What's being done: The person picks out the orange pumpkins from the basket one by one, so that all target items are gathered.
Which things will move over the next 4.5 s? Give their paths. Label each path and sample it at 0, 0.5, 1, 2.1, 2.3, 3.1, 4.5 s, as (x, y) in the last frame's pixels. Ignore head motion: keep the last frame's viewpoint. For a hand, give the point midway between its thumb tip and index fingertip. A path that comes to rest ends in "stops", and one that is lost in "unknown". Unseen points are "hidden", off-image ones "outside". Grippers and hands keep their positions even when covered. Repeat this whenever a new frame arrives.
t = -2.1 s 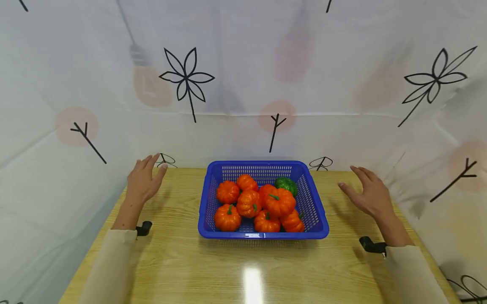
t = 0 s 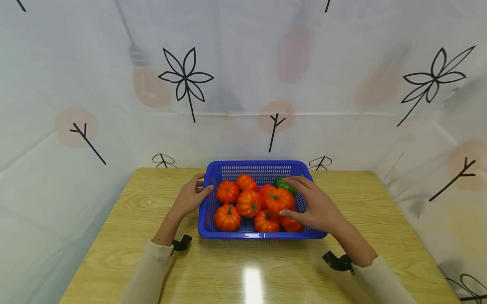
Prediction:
orange toy pumpkin: (280, 202) (278, 201) (276, 200) (297, 186) (303, 182) (321, 173) (322, 176)
right hand: (292, 197) (284, 203) (283, 202) (305, 187) (312, 183) (330, 173) (334, 175)

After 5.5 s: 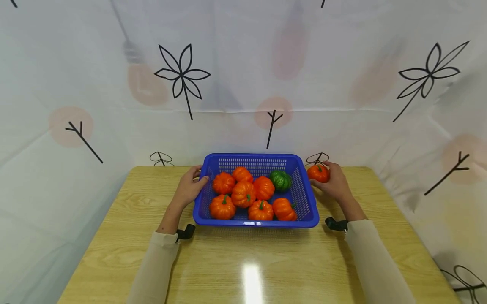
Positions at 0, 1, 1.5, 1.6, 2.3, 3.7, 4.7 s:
right hand: (329, 172) (317, 173) (285, 181) (281, 183) (254, 196) (246, 197) (257, 190)

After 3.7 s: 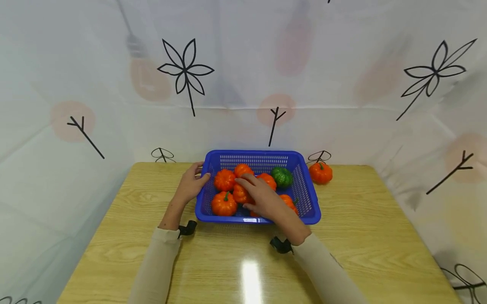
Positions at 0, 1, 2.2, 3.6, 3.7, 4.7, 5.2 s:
orange toy pumpkin: (243, 192) (252, 187) (300, 174) (344, 166) (345, 166) (346, 170) (344, 173)
right hand: (248, 194) (259, 188) (311, 174) (354, 165) (356, 165) (360, 170) (358, 172)

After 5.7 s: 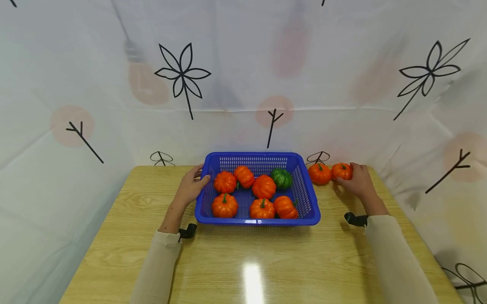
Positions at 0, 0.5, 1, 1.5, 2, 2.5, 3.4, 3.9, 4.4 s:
right hand: (357, 172) (360, 169) (354, 169) (334, 174) (310, 183) (296, 197) (293, 209) (286, 208) (287, 206)

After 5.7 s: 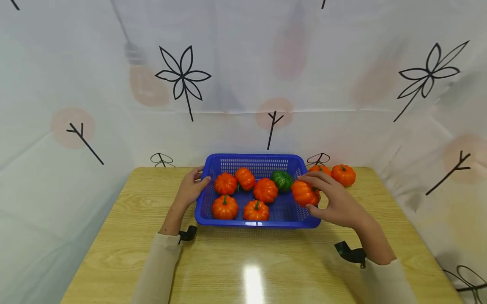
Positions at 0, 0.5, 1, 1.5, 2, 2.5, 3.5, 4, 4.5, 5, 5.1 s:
orange toy pumpkin: (306, 193) (326, 185) (344, 175) (359, 165) (363, 163) (366, 167) (364, 174) stops
right hand: (314, 195) (336, 185) (354, 176) (366, 167) (373, 163) (378, 167) (377, 174) (378, 175) (370, 167) (350, 170) (345, 173)

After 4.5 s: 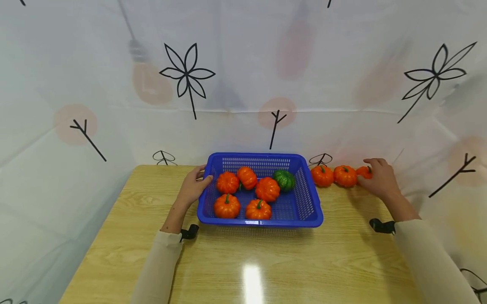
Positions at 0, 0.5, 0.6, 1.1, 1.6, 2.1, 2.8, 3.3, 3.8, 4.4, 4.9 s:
orange toy pumpkin: (258, 210) (258, 210) (258, 210) (258, 210) (258, 210) (258, 210) (258, 211) (258, 211) (258, 210) (261, 207) (269, 199)
right hand: (373, 168) (353, 171) (348, 174) (323, 184) (290, 203) (271, 211) (266, 215) (266, 214) (265, 215) (268, 211) (278, 202)

